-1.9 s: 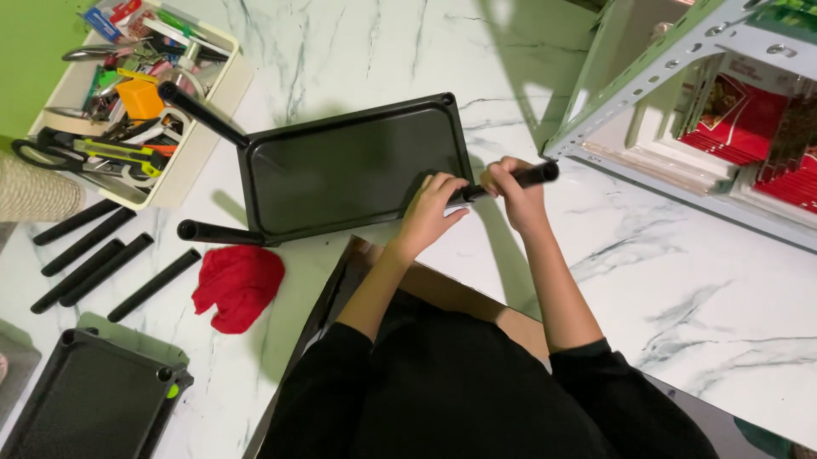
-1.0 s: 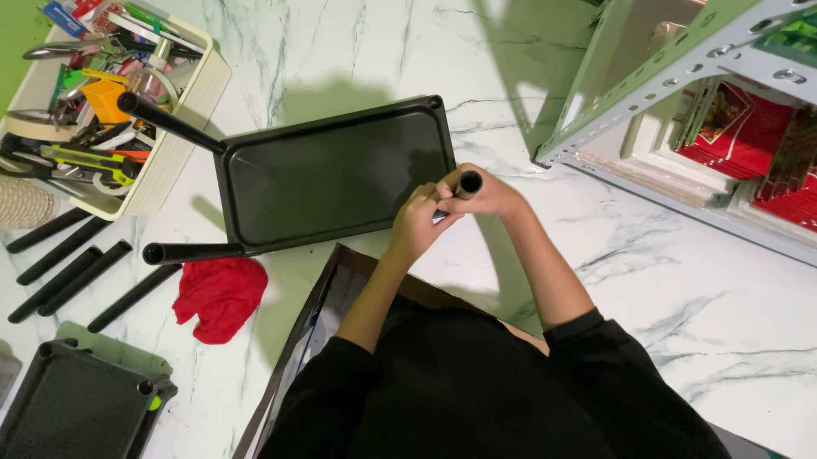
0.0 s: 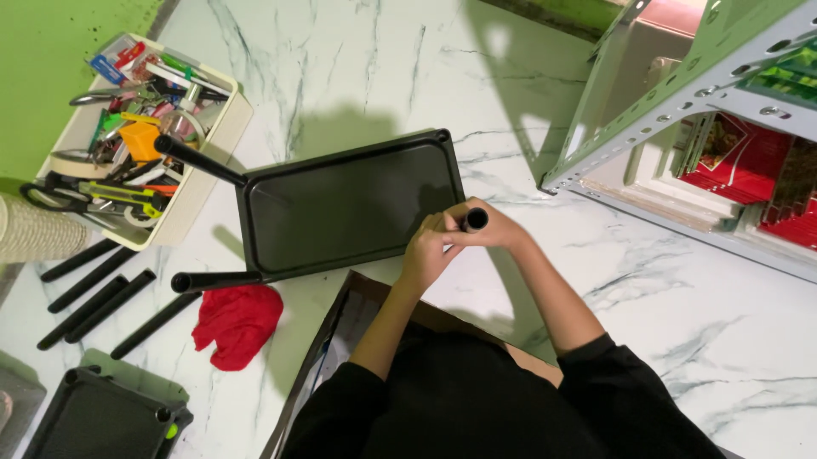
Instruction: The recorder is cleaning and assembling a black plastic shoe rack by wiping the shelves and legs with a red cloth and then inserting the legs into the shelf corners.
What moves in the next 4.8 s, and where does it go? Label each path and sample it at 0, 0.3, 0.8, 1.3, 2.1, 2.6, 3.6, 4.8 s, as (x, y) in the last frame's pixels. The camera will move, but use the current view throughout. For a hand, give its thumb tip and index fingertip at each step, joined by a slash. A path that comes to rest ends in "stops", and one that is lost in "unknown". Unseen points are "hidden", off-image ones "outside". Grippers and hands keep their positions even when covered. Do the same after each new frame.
left hand: (462, 244)/(454, 228) (459, 248)/(453, 227) (464, 247)/(455, 230) (456, 248)/(453, 228) (459, 248)/(451, 227) (462, 245)/(452, 225) (458, 246)/(452, 227) (453, 260)/(454, 243)
right hand: (444, 248)/(463, 238) (445, 223)/(458, 231) (443, 239)/(466, 235) (451, 214)/(466, 229) (447, 214)/(460, 229) (449, 215)/(459, 225) (461, 208)/(468, 224) (456, 273)/(487, 257)

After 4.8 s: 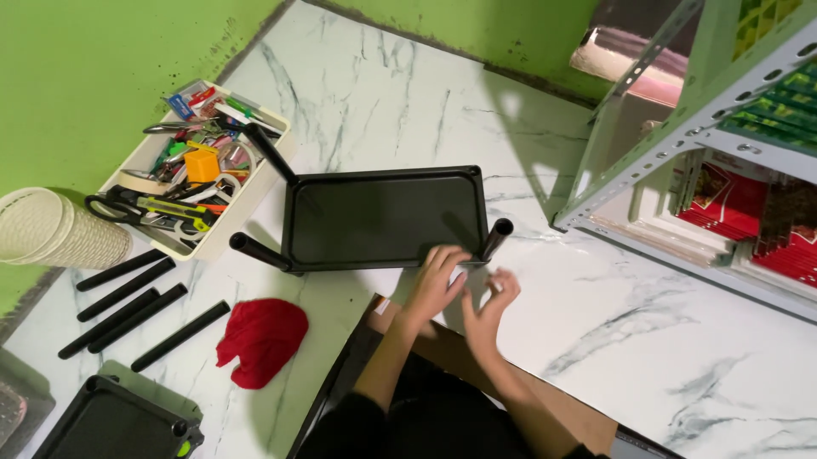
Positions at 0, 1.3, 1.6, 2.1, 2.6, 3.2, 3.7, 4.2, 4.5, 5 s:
black plastic tube leg: (180, 337) (153, 330) (154, 347) (370, 276) (497, 174) (469, 157) (460, 152) stops
left hand: (464, 275)/(466, 258) (187, 377)/(171, 365) (159, 364)/(96, 370) (336, 305)/(323, 280) (464, 197)/(461, 180) (460, 184)/(457, 167) stops
right hand: (466, 290)/(495, 275) (183, 323)/(167, 315) (176, 354)/(161, 332) (377, 277)/(372, 258) (490, 185)/(490, 174) (465, 148)/(467, 144) (445, 147)/(454, 142) (446, 156)/(457, 147) (446, 142)/(455, 144) (447, 137)/(458, 142)

